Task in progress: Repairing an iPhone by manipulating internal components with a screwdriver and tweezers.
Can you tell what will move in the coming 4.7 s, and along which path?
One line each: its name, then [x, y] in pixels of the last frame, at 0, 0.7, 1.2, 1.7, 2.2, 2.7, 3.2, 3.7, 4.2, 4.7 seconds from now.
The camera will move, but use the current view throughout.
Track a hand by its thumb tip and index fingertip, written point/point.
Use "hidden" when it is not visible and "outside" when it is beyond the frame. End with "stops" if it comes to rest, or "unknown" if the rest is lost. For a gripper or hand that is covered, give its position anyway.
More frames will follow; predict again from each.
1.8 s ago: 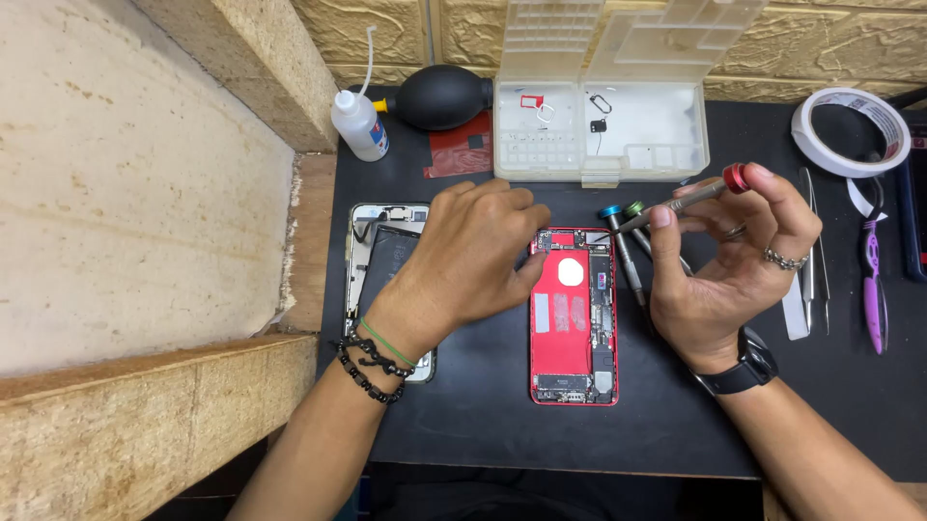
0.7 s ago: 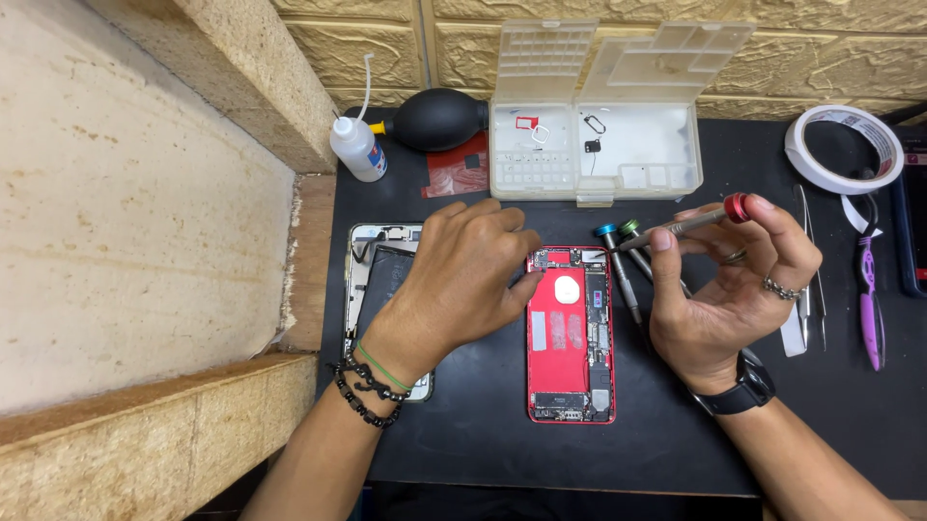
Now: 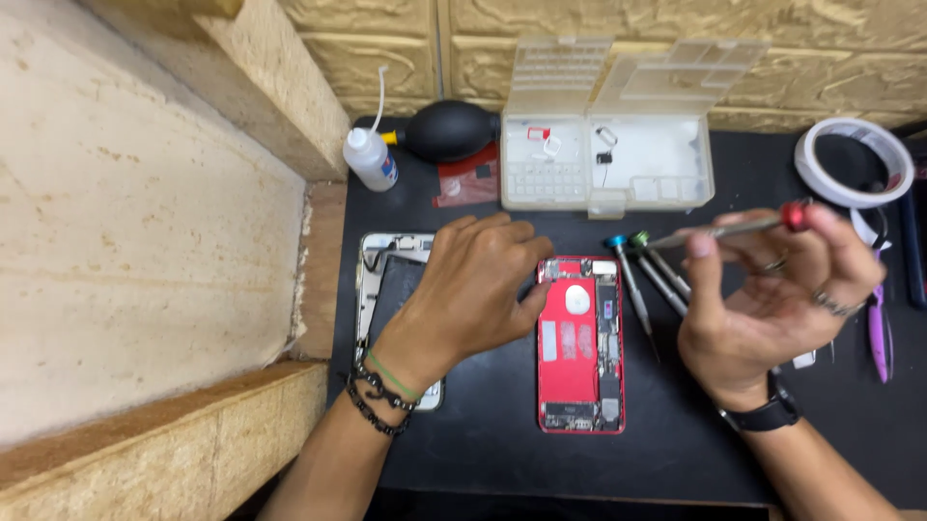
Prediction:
silver precision screwdriver with red cap: [720, 232] [719, 121] [643, 125] [637, 126] [631, 127] [638, 127] [670, 123] [684, 179] [673, 201] [668, 203]
right hand: [700, 231]/[815, 220] [708, 117]/[845, 77] [631, 125]/[723, 83] [628, 128]/[709, 85] [623, 130]/[699, 90] [628, 131]/[712, 90] [671, 114]/[760, 55] [692, 169]/[761, 122] [683, 200]/[743, 145] [675, 202]/[737, 151]

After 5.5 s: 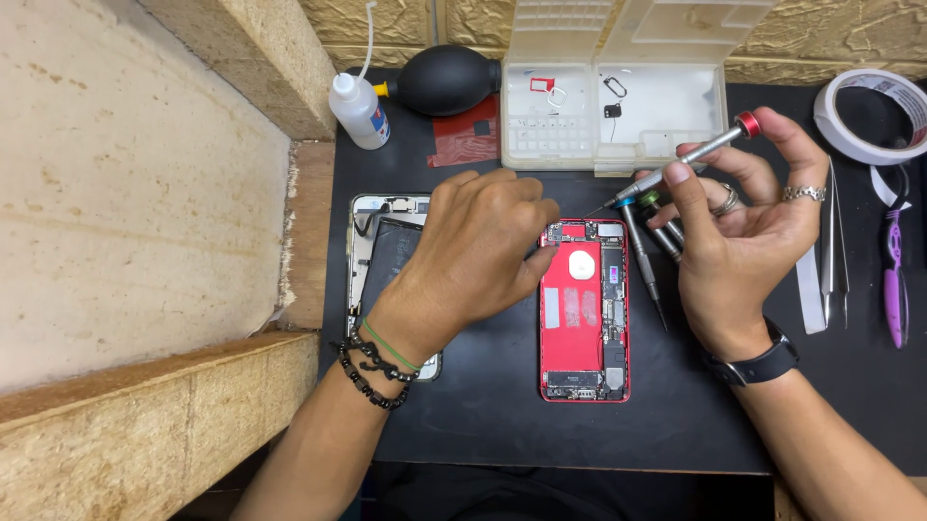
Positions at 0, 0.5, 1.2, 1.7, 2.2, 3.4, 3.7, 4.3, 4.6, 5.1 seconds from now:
silver precision screwdriver with red cap: [674, 166] [678, 173] [679, 174] [674, 175] [675, 178] [653, 182] stops
left hand: [547, 248]/[521, 241] [550, 246]/[522, 254] [544, 245]/[519, 253] [541, 244]/[512, 255] [534, 237]/[509, 260] [519, 234]/[505, 261] stops
right hand: [675, 164]/[763, 124] [680, 169]/[769, 130] [673, 172]/[764, 132] [672, 170]/[760, 134] [666, 174]/[759, 140] [645, 176]/[724, 143] stops

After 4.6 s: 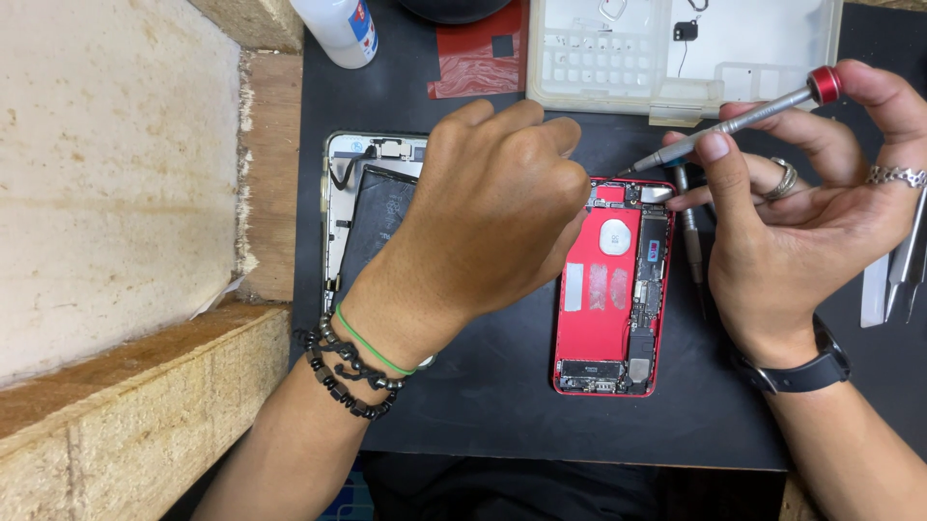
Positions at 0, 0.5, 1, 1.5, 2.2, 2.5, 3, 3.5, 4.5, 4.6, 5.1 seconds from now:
silver precision screwdriver with red cap: [727, 129] [729, 127] [751, 135] [752, 134] [761, 129] [763, 128] [779, 138] stops
left hand: [540, 192]/[523, 228] [539, 190]/[522, 229] [608, 208]/[629, 166] [606, 199]/[615, 197] [626, 200]/[617, 198] [623, 190]/[616, 202] [612, 184]/[602, 198] [608, 185]/[594, 199] [606, 185]/[595, 199] [603, 181]/[595, 199] [615, 190]/[617, 189]
right hand: [713, 125]/[844, 83] [716, 123]/[848, 82] [759, 126]/[895, 67] [764, 121]/[901, 69] [769, 119]/[908, 65] [771, 117]/[910, 64] [774, 132]/outside [773, 138]/outside [778, 140]/outside [779, 139]/outside [776, 133]/outside

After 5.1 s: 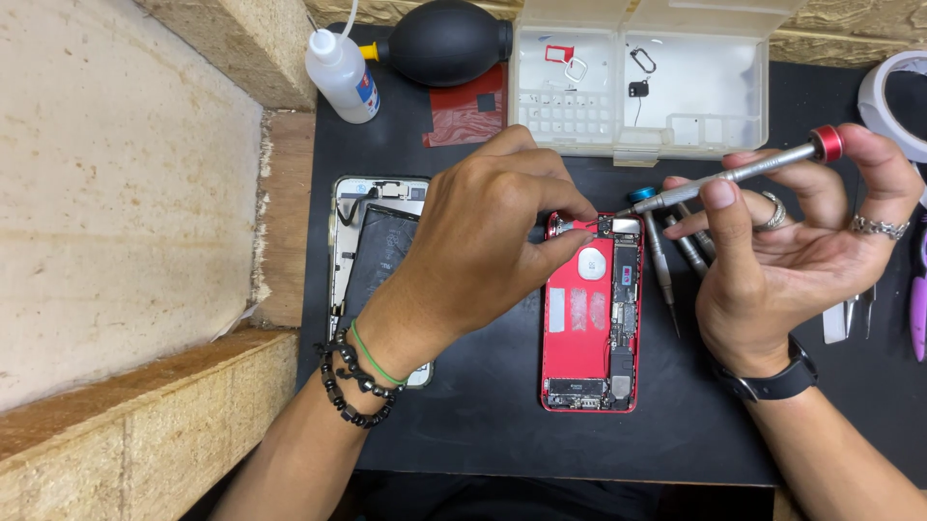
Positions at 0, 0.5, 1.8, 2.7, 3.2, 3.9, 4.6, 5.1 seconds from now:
silver precision screwdriver with red cap: [720, 179] [733, 178] [736, 183] [737, 183] [735, 183] [698, 178] [677, 186] [669, 189]
left hand: [585, 226]/[586, 225] [588, 217]/[585, 226] [601, 224]/[592, 223] [601, 226]/[587, 222] [602, 228]/[588, 222] [529, 233]/[531, 236] [518, 224]/[510, 247] [518, 227]/[513, 247]
right hand: [719, 174]/[845, 146] [735, 171]/[879, 137] [736, 178]/[865, 153] [737, 176]/[868, 158] [735, 176]/[862, 157] [690, 177]/[815, 150] [672, 180]/[786, 158] [665, 181]/[774, 162]

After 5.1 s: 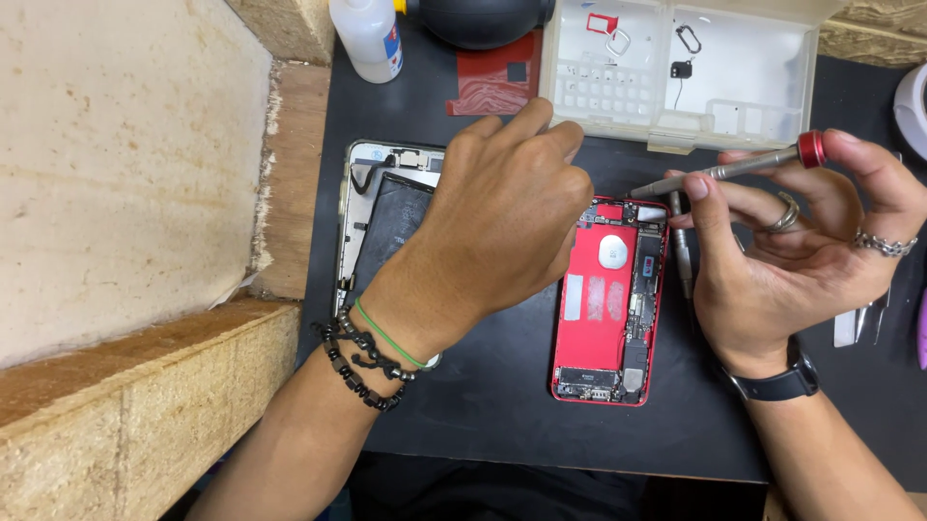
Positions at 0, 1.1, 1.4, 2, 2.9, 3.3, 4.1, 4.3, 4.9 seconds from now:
silver precision screwdriver with red cap: [713, 174] [688, 186] [678, 190] [684, 193] [665, 198] [679, 187] [672, 187] stops
left hand: [545, 205]/[540, 225] [546, 207]/[540, 228] [550, 207]/[538, 224] [567, 211]/[576, 212] [559, 211]/[551, 209] [562, 214]/[556, 210] [558, 205]/[557, 211] [561, 204]/[566, 208] [554, 204]/[548, 210]
right hand: [706, 166]/[836, 150] [675, 192]/[791, 185] [658, 196]/[772, 188] [651, 205]/[757, 203] [633, 211]/[724, 212] [657, 196]/[759, 183] [660, 201]/[760, 198] [635, 203]/[754, 204] [658, 202]/[752, 195]

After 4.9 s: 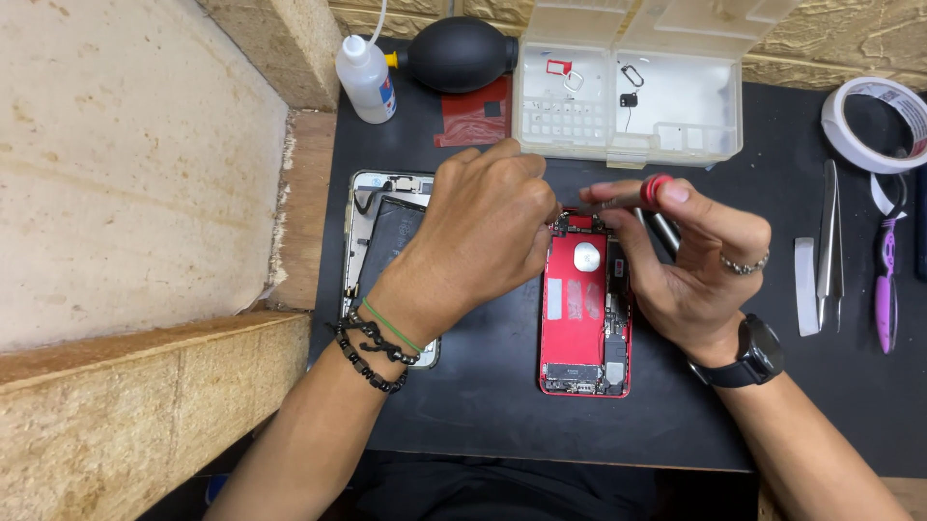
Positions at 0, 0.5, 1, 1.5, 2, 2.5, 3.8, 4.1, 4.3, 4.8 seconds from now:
silver precision screwdriver with red cap: [616, 201] [629, 203] [672, 190] [668, 191] [667, 191] [676, 189] [678, 189] [682, 189] [711, 188] [778, 155]
left hand: [530, 224]/[526, 230] [530, 226]/[529, 231] [540, 222]/[537, 232] [555, 215]/[550, 225] [543, 224]/[558, 226] [547, 225]/[539, 236] [548, 222]/[544, 234] [553, 209]/[542, 230] [527, 189]/[537, 191] [552, 136]/[522, 177]
right hand: [613, 216]/[678, 203] [604, 210]/[700, 203] [648, 180]/[756, 180] [649, 185]/[752, 183] [646, 186]/[753, 185] [649, 180]/[761, 181] [649, 180]/[763, 181] [655, 181]/[766, 183] [686, 178]/[789, 170] [767, 139]/[908, 147]

